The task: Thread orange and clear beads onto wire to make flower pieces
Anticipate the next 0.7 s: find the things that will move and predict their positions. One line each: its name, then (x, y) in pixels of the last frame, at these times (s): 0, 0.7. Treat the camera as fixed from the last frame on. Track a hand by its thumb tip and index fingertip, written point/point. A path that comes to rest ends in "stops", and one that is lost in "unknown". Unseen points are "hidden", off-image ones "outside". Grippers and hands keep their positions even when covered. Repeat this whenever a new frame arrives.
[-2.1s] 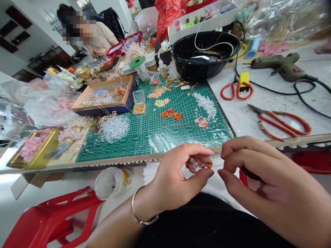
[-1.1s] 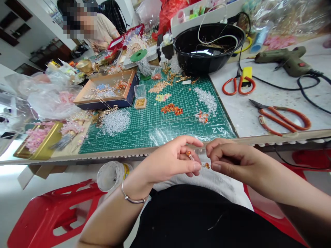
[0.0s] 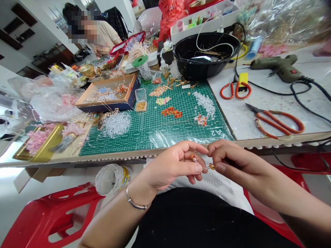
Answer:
right hand: (214, 166)/(219, 174) (218, 167)/(226, 178)

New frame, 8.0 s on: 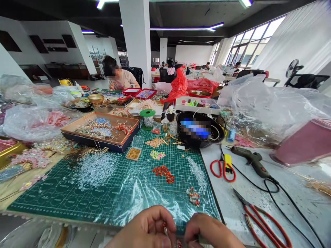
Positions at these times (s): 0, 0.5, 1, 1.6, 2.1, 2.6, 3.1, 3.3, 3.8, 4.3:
orange and clear beaded wire sprig: (174, 240) outside outside outside outside outside outside outside outside outside
left hand: (172, 247)/(169, 232) outside outside outside outside outside outside outside outside outside/(190, 244)

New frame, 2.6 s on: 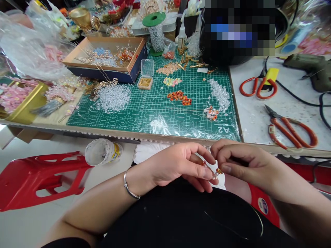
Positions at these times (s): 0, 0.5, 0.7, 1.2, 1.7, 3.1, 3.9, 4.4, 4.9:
orange and clear beaded wire sprig: (214, 172) (217, 173) (218, 174) (217, 170) (211, 135) (223, 153) (211, 134) (209, 133) (205, 124)
left hand: (218, 178)/(215, 165) (221, 179)/(213, 164) (223, 179)/(214, 166) (222, 174)/(212, 160) (219, 139)/(204, 133) (248, 163)/(220, 150) (218, 138)/(205, 133) (212, 135)/(201, 130) (208, 128)/(189, 123)
right hand: (217, 167)/(220, 176) (227, 164)/(225, 165) (226, 166)/(231, 175) (228, 159)/(223, 160) (234, 176)/(232, 169) (233, 148)/(230, 152) (213, 168)/(219, 172) (213, 165)/(200, 162) (206, 170)/(193, 170)

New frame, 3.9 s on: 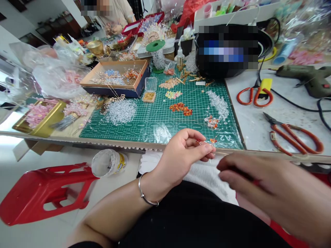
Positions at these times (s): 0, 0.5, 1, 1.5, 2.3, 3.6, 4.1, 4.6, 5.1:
orange and clear beaded wire sprig: (209, 143) (207, 142) (203, 134) (210, 148) (217, 156) (224, 164) (229, 171) (229, 169) (229, 172)
left hand: (216, 146)/(204, 141) (210, 144)/(200, 139) (205, 137)/(189, 133) (214, 150)/(201, 143) (221, 167)/(223, 150) (226, 174)/(222, 168) (229, 175)/(221, 173) (227, 174)/(227, 173) (235, 176)/(222, 181)
right hand: (215, 175)/(222, 179) (215, 173)/(203, 171) (209, 178)/(197, 178) unknown

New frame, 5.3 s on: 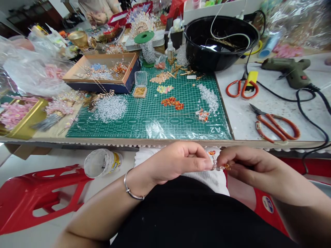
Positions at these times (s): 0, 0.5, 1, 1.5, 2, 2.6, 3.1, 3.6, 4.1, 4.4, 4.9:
orange and clear beaded wire sprig: (217, 163) (216, 167) (213, 166) (206, 143) (205, 146) (213, 156) (211, 156) (214, 172) (208, 177) (206, 168) (216, 151)
left hand: (221, 167)/(212, 168) (223, 179)/(211, 169) (222, 172)/(209, 170) (209, 142)/(200, 149) (211, 147)/(202, 154) (215, 157)/(205, 162) (214, 157)/(203, 162) (215, 177)/(206, 175) (210, 180)/(200, 178) (194, 164)/(197, 170) (204, 152)/(201, 159)
right hand: (223, 165)/(218, 166) (220, 169)/(223, 174) (222, 156)/(221, 160) (218, 161)/(208, 156) (221, 162)/(202, 152) (211, 156)/(211, 167) (210, 168)/(205, 168) (210, 158)/(215, 170) (204, 179)/(211, 185) (202, 170)/(211, 177) (207, 152)/(210, 159)

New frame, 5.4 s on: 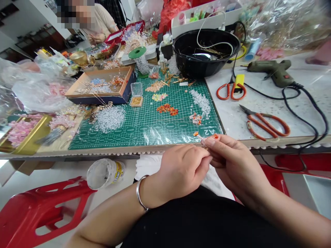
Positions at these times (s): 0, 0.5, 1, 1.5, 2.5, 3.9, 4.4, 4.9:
orange and clear beaded wire sprig: (204, 141) (207, 145) (206, 160) (202, 165) (203, 175) (156, 132) (150, 128) (150, 128)
left hand: (208, 158)/(210, 162) (207, 152)/(201, 157) (196, 156)/(196, 159) (192, 157)/(191, 161) (198, 178)/(198, 183) (155, 133)/(150, 138) (106, 118)/(112, 117) (103, 120)/(107, 120)
right hand: (205, 138)/(212, 149) (210, 142)/(227, 159) (207, 154)/(215, 166) (201, 161)/(209, 173) (201, 173)/(208, 181) (191, 146)/(196, 153) unknown

